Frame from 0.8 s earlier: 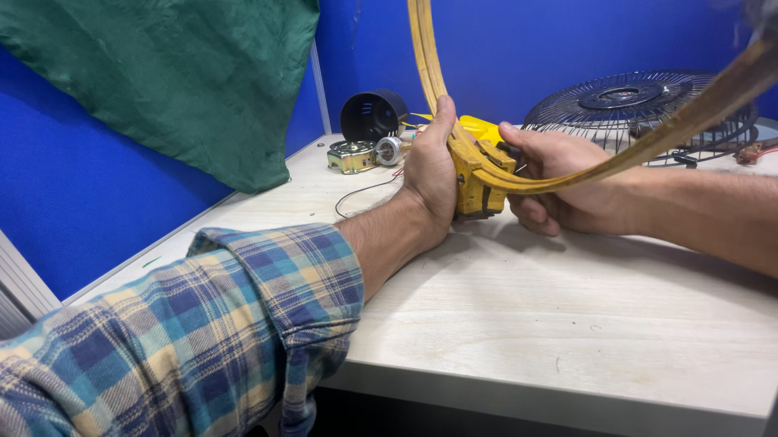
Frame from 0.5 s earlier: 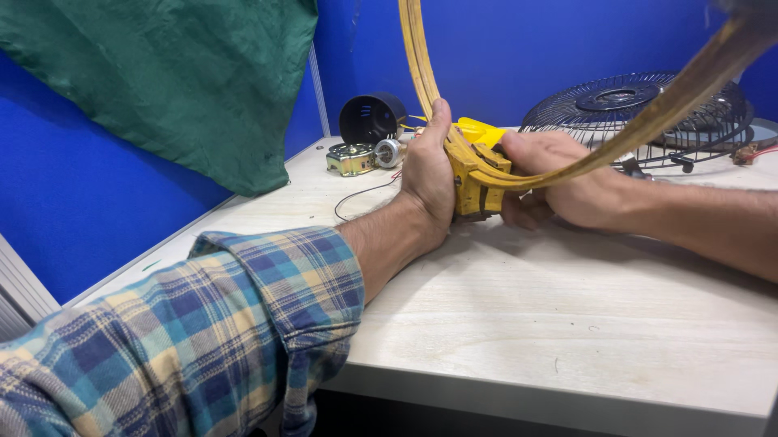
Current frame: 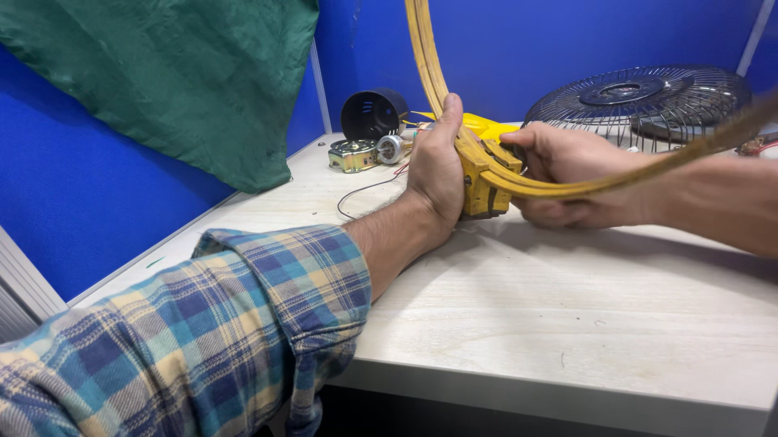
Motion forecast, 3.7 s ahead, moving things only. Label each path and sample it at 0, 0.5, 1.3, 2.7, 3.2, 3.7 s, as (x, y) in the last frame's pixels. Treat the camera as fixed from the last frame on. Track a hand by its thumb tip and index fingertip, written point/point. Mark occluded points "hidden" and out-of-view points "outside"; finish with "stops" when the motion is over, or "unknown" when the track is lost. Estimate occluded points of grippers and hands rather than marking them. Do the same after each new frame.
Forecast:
yellow curved plastic fan frame: (489, 174) (486, 173) (444, 134) (399, 171) (379, 137) (321, 131)
left hand: (447, 92)/(492, 121) (442, 97)/(488, 122) (388, 65)/(418, 129) (352, 86)/(329, 113) (342, 147)/(339, 155) (272, 136)/(277, 143)
right hand: (500, 130)/(509, 188) (492, 124)/(492, 188) (520, 115)/(520, 137) (464, 147)/(455, 149) (413, 208)/(394, 182) (416, 267)/(400, 254)

